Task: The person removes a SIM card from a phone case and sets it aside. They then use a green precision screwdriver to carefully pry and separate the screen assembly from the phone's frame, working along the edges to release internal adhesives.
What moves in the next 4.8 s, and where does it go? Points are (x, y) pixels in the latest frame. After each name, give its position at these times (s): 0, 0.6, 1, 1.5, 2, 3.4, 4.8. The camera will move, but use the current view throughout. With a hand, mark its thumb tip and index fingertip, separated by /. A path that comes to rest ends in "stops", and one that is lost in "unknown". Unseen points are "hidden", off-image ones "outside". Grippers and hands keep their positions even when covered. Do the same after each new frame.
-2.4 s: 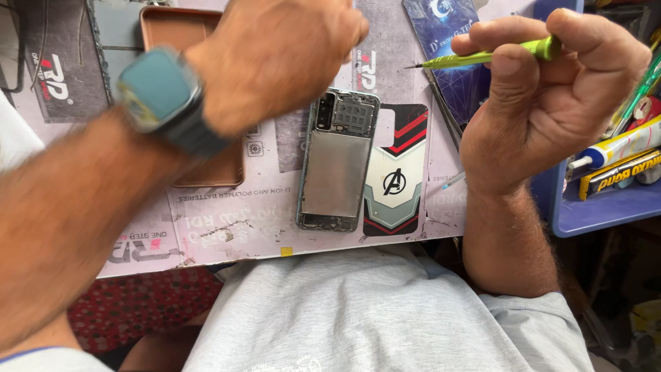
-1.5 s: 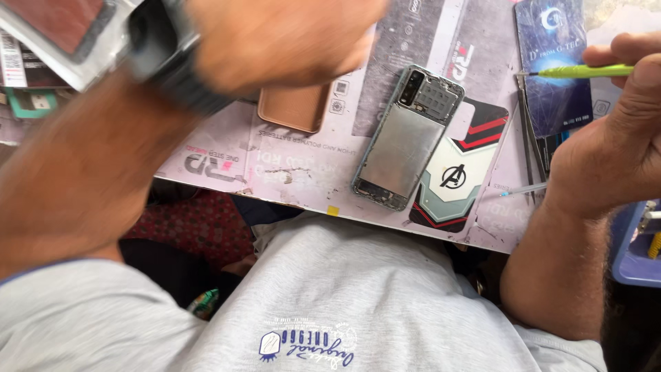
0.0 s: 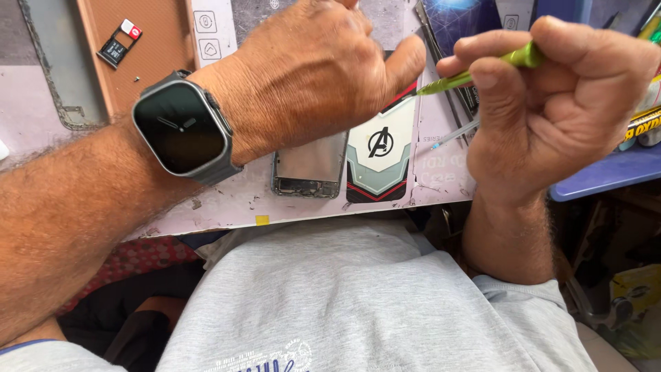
green precision screwdriver: (477, 74) (433, 83) (446, 88) (406, 133) (401, 135) (351, 143) (381, 139)
opened smartphone with exposed silver battery: (312, 145) (312, 145) (310, 92) (316, 82) stops
left hand: (389, 71)/(386, 53) (305, 97)/(309, 38) (298, 156)/(312, 103) (312, 140)/(299, 78) (308, 110)/(310, 71) (307, 108)/(297, 79) (307, 109)/(301, 76)
right hand: (486, 67)/(554, 34) (456, 87)/(513, 45) (472, 91)/(458, 64) (426, 139)/(480, 114) (422, 141)/(472, 111) (379, 158)/(381, 157) (378, 154)/(381, 142)

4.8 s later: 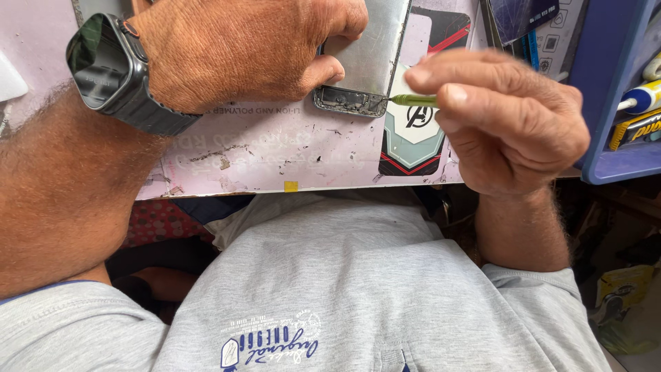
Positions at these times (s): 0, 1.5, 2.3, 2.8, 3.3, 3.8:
green precision screwdriver: (434, 101) (437, 113) (463, 95) (524, 60) (481, 81) (437, 97)
opened smartphone with exposed silver battery: (367, 34) (371, 36) (385, 27) (385, 27) (385, 27) (369, 38)
left hand: (339, 74)/(335, 39) (337, 73)/(333, 42) (370, 121)/(388, 71) (297, 60)/(280, 23) (288, 58)/(299, 25) (327, 100)/(342, 65)
right hand: (426, 118)/(436, 103) (427, 126)/(452, 105) (481, 105)/(528, 69) (533, 67)/(614, 13) (497, 86)/(574, 43) (441, 105)/(508, 63)

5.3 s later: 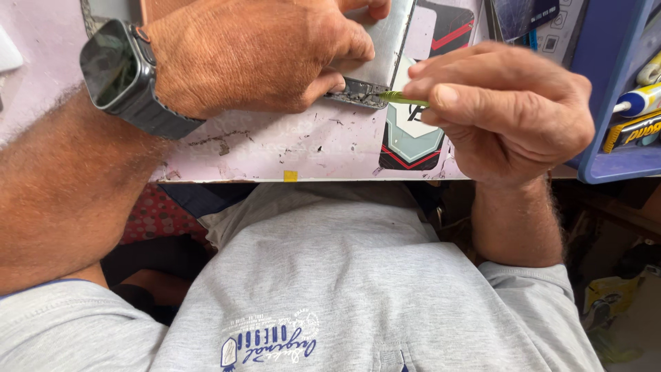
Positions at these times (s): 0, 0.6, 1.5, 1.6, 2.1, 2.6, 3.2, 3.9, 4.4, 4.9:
green precision screwdriver: (418, 100) (412, 103) (413, 103) (417, 98) (417, 100) (424, 96) (440, 82) (472, 44) (472, 45) (480, 52)
opened smartphone with exposed silver battery: (377, 29) (378, 30) (381, 32) (381, 32) (380, 31) (379, 29) (382, 28) (381, 12) stops
left hand: (343, 85)/(359, 60) (340, 82)/(359, 58) (345, 81)/(357, 63) (347, 81)/(363, 58) (345, 84)/(365, 59) (345, 81)/(366, 53) (347, 79)/(356, 59) (380, 63)/(408, 44) (386, 77)/(393, 72) outside
right hand: (419, 114)/(429, 91) (409, 114)/(420, 100) (414, 110)/(422, 95) (410, 109)/(423, 92) (411, 103)/(427, 85) (419, 104)/(444, 78) (447, 88)/(487, 41) (485, 42)/(526, 4) (489, 37)/(521, 13) (494, 52)/(546, 7)

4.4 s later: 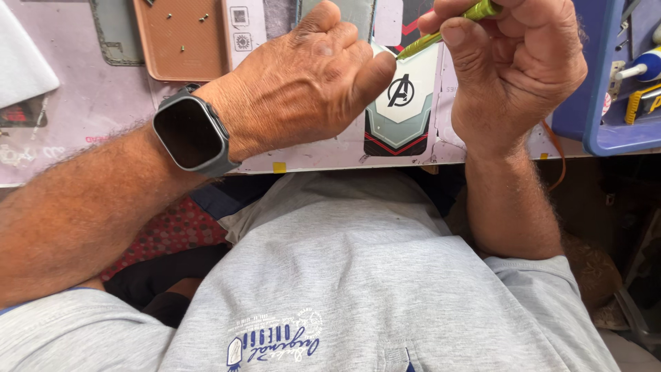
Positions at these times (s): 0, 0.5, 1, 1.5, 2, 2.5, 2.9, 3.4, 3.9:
green precision screwdriver: (442, 34) (453, 41) (416, 66) (409, 63) (405, 66) (393, 80) (397, 92) (395, 97) (393, 102)
left hand: (367, 73)/(372, 68) outside (295, 63)/(297, 43) (313, 81)/(314, 58) (319, 79)/(312, 58) (314, 88)/(311, 63) (315, 86)/(312, 63) (293, 87)/(311, 63) (298, 89)/(301, 73)
right hand: (458, 25)/outside (467, 40)/outside (427, 75)/(469, 23) (417, 69)/(460, 19) (416, 77)/(455, 27) (386, 84)/(420, 56) (401, 93)/(409, 84) (393, 113)/(405, 90) (399, 118)/(405, 97)

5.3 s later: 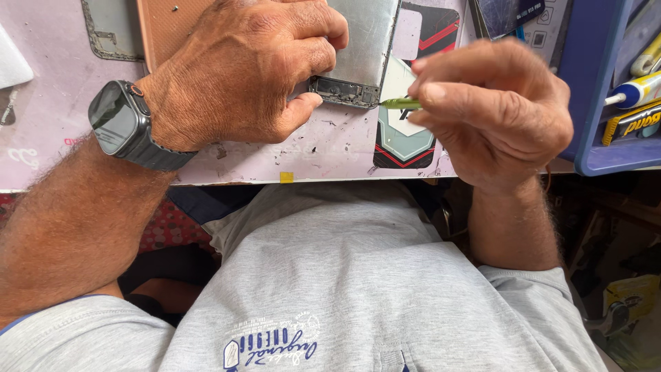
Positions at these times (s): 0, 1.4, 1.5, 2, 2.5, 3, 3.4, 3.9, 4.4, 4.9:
green precision screwdriver: (417, 104) (417, 116) (418, 113) (442, 79) (502, 38) (522, 37) (541, 71) (510, 44) (427, 91) (431, 86)
opened smartphone with exposed silver battery: (359, 31) (364, 33) (364, 33) (353, 35) (353, 35) (353, 35) (353, 35) (353, 35) (353, 35) (375, 29)
left hand: (313, 95)/(316, 74) (315, 95)/(319, 74) (315, 97)/(320, 73) (356, 97)/(382, 54) (393, 81)/(421, 52) (390, 110)/(401, 100) (478, 91)/(463, 85) (221, 19)/(223, 18) (300, 52)/(294, 57) (333, 71)/(342, 64)
right hand: (415, 110)/(424, 92) (411, 129)/(424, 109) (412, 121)/(424, 102) (458, 88)/(494, 42) (507, 43)/outside (529, 45)/outside (500, 39)/(533, 1) (515, 39)/outside (427, 102)/(484, 59) (441, 95)/(491, 48)

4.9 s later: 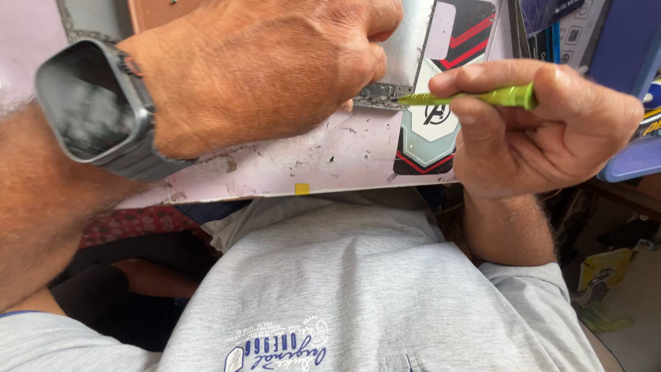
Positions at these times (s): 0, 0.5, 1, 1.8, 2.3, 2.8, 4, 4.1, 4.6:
green precision screwdriver: (465, 99) (461, 106) (442, 125) (438, 131) (442, 126) (436, 126) (434, 116) (436, 113) (439, 120)
opened smartphone with exposed silver battery: (405, 27) (408, 31) (405, 28) (415, 19) (417, 17) (408, 20) (401, 19) (403, 21) (407, 23)
left hand: (341, 69)/(352, 60) (345, 67)/(372, 49) (344, 70)/(367, 51) (358, 61)/(365, 60) (350, 92)/(358, 70) (354, 89)/(359, 68) (351, 88)/(364, 58) (342, 89)/(353, 60) (353, 93)/(362, 64)
right hand: (473, 109)/(547, 62) (471, 115)/(520, 83) (426, 120)/(498, 97) (436, 165)/(456, 148) (459, 124)/(472, 111) (448, 131)/(457, 119) (437, 126)/(466, 105) (435, 124)/(465, 98) (431, 132)/(469, 112)

